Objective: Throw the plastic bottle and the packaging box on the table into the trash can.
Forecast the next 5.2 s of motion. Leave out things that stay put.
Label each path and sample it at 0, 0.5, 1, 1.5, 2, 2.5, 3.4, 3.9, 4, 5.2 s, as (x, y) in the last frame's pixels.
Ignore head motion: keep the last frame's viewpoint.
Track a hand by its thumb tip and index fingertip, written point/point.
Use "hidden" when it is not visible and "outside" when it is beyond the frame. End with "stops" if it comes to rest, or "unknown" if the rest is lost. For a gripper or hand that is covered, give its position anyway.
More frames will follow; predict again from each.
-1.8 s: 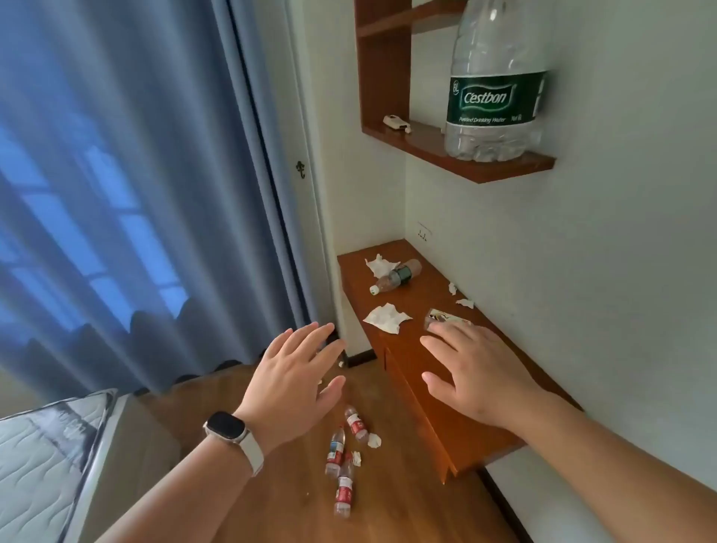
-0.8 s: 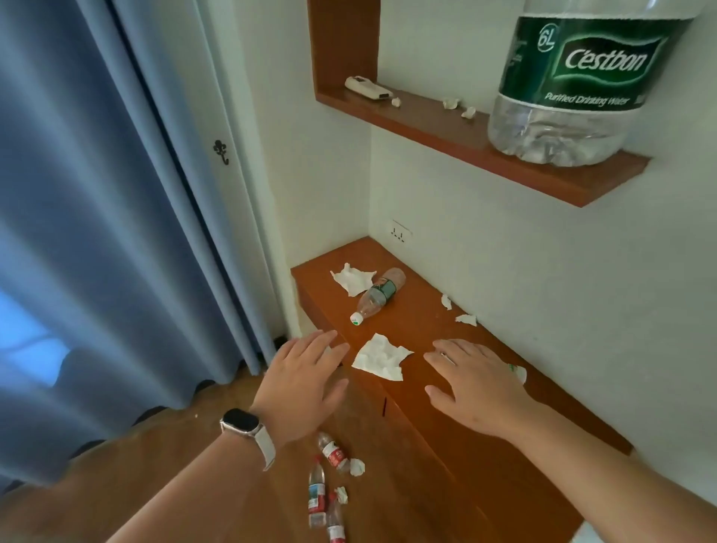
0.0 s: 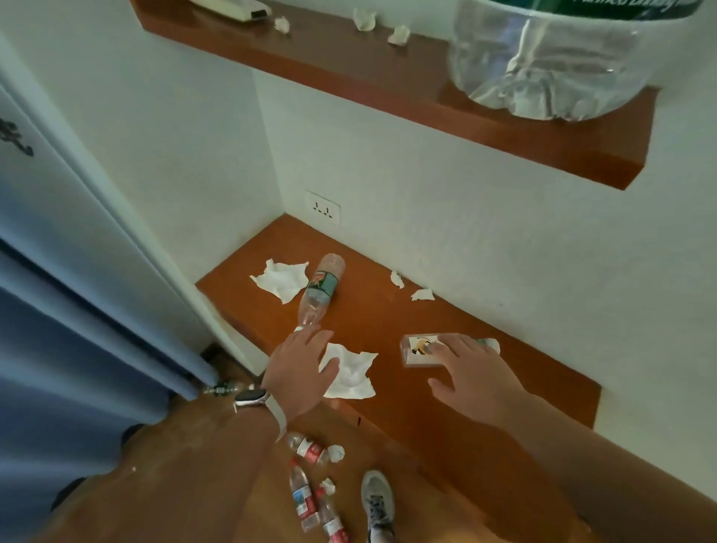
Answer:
clear water bottle with green label: (320, 291) (323, 283) (319, 292) (316, 288) (297, 318) (406, 404) hidden hidden hidden hidden
square plastic bottle with colorful label: (443, 349) (436, 343) (431, 342) (407, 338) (371, 415) outside hidden hidden hidden hidden
left hand: (341, 354)/(332, 327) (330, 299)/(316, 296) (331, 301)/(312, 294) (320, 311)/(310, 295) (276, 358)/(270, 324) (381, 471)/(380, 414) unknown
right hand: (426, 375)/(426, 343) (431, 351)/(428, 317) (429, 351)/(430, 321) (399, 352)/(416, 323) (353, 426)/(388, 395) outside unknown

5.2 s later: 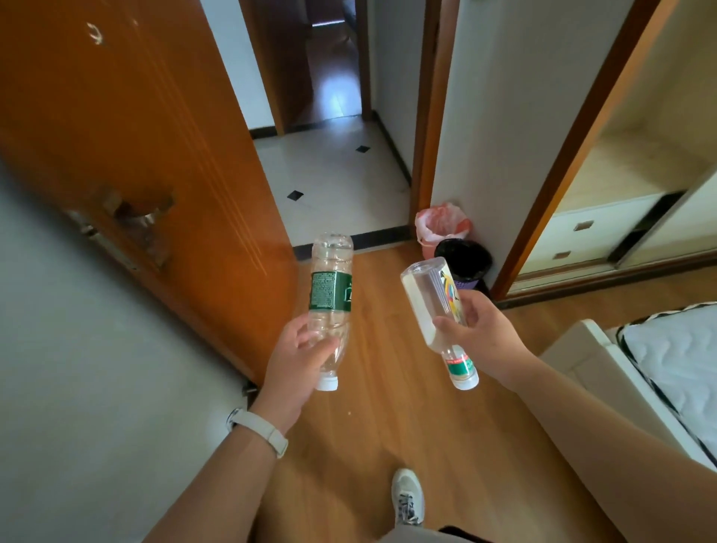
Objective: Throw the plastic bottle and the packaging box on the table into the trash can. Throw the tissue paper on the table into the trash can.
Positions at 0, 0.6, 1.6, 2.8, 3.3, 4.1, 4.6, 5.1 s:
clear water bottle with green label: (330, 305) (381, 210) (353, 111) (441, 84) (452, 117) (450, 204) (449, 206) hidden
square plastic bottle with colorful label: (439, 316) (454, 244) (403, 141) (459, 115) (460, 137) (456, 216) (445, 213) hidden
left hand: (341, 338)/(317, 311) (382, 242)/(369, 223) (353, 133)/(351, 122) (429, 100)/(435, 97) (441, 129)/(448, 127) (441, 215)/(445, 208) (435, 208)/(442, 207) (441, 159)/(450, 160)
right hand: (430, 314)/(447, 293) (447, 239)/(464, 229) (398, 138)/(415, 138) (456, 115)/(468, 116) (456, 135)/(469, 141) (451, 215)/(462, 220) (448, 213)/(456, 217) (450, 164)/(460, 170)

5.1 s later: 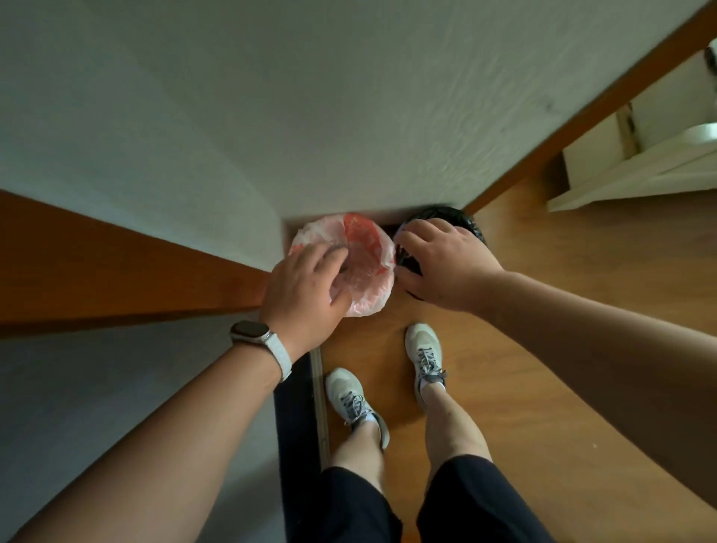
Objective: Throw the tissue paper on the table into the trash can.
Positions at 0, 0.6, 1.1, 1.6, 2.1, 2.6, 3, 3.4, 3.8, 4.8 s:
left hand: (345, 286)/(338, 254) (610, 321)/(589, 215) unknown
right hand: (394, 269)/(397, 239) outside unknown

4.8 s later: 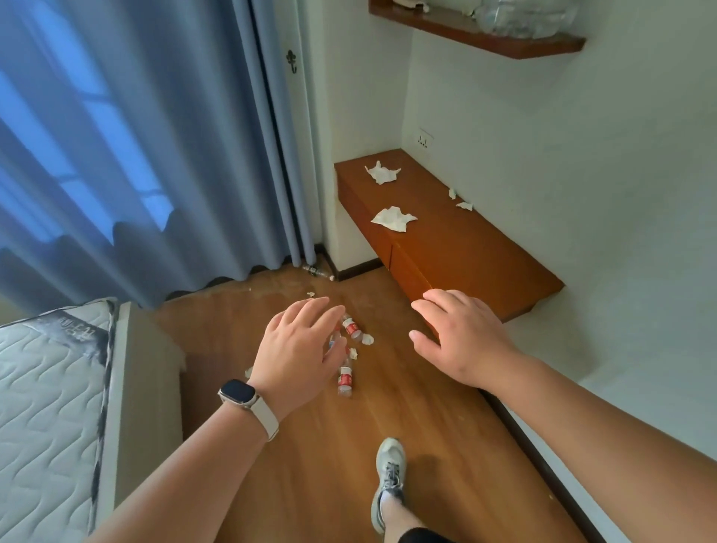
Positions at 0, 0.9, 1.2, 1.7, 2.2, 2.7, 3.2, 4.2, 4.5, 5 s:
large white tissue: (393, 218) (393, 218) (393, 218) (393, 218) (393, 218) (404, 220) (403, 215) (376, 180) (387, 180) (449, 244)
small white tissue scrap: (465, 206) (465, 206) (465, 206) (465, 206) (465, 206) hidden hidden (403, 206) (412, 212) (464, 285)
left hand: (339, 338)/(337, 312) (356, 201)/(360, 190) (355, 183)/(361, 176) (382, 196)/(387, 191) (399, 210)/(402, 204) (400, 219)/(402, 216) (399, 211)/(401, 213) (375, 178)/(383, 176) (386, 177)/(395, 179) (451, 238)/(464, 238)
right hand: (412, 329)/(413, 303) (400, 199)/(405, 193) (392, 190)/(401, 186) (419, 192)/(431, 191) (453, 198)/(461, 195) (454, 206)/(458, 202) (452, 213)/(451, 211) (409, 189)/(407, 186) (420, 196)/(417, 191) (480, 271)/(482, 265)

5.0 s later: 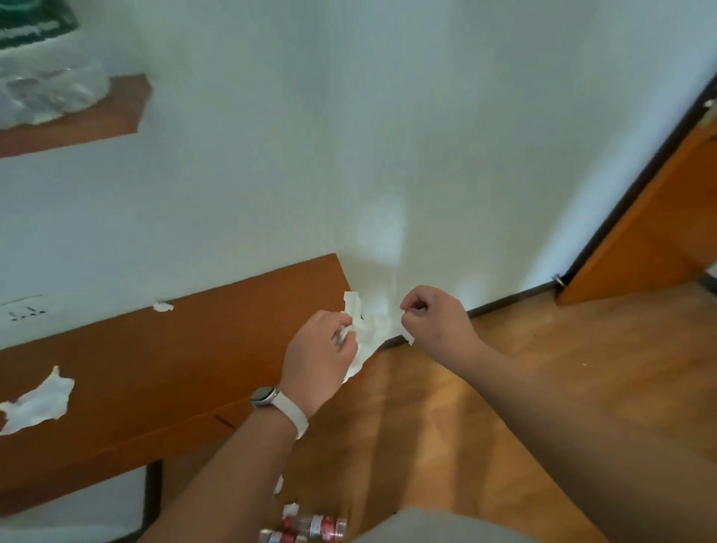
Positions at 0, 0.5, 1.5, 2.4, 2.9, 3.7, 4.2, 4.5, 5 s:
large white tissue: (364, 334) (627, 310) outside outside outside outside outside outside outside
small white tissue scrap: (407, 335) (658, 331) outside outside outside outside outside outside hidden
left hand: (351, 328)/(351, 314) (587, 306)/(585, 300) outside outside outside outside outside outside outside
right hand: (412, 312)/(402, 308) (669, 310)/(658, 304) outside outside outside outside outside outside outside

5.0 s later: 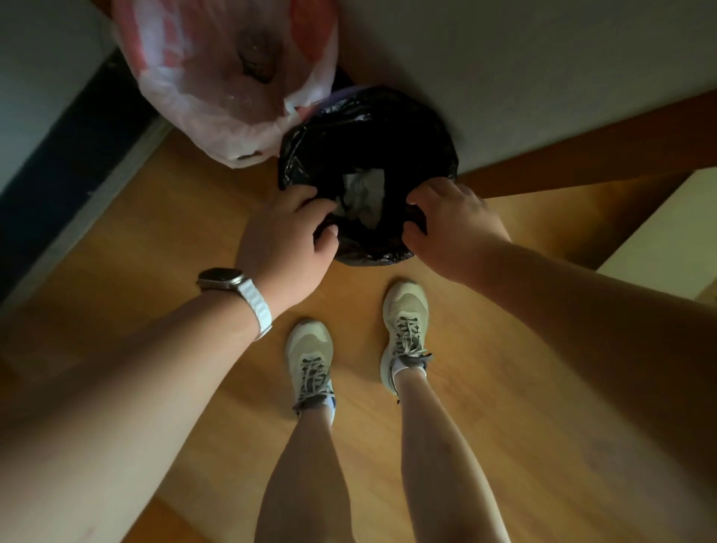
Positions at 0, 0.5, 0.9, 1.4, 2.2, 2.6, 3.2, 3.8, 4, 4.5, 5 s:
left hand: (327, 227)/(325, 208) (273, 271)/(297, 132) unknown
right hand: (408, 223)/(411, 201) (526, 270)/(548, 172) unknown

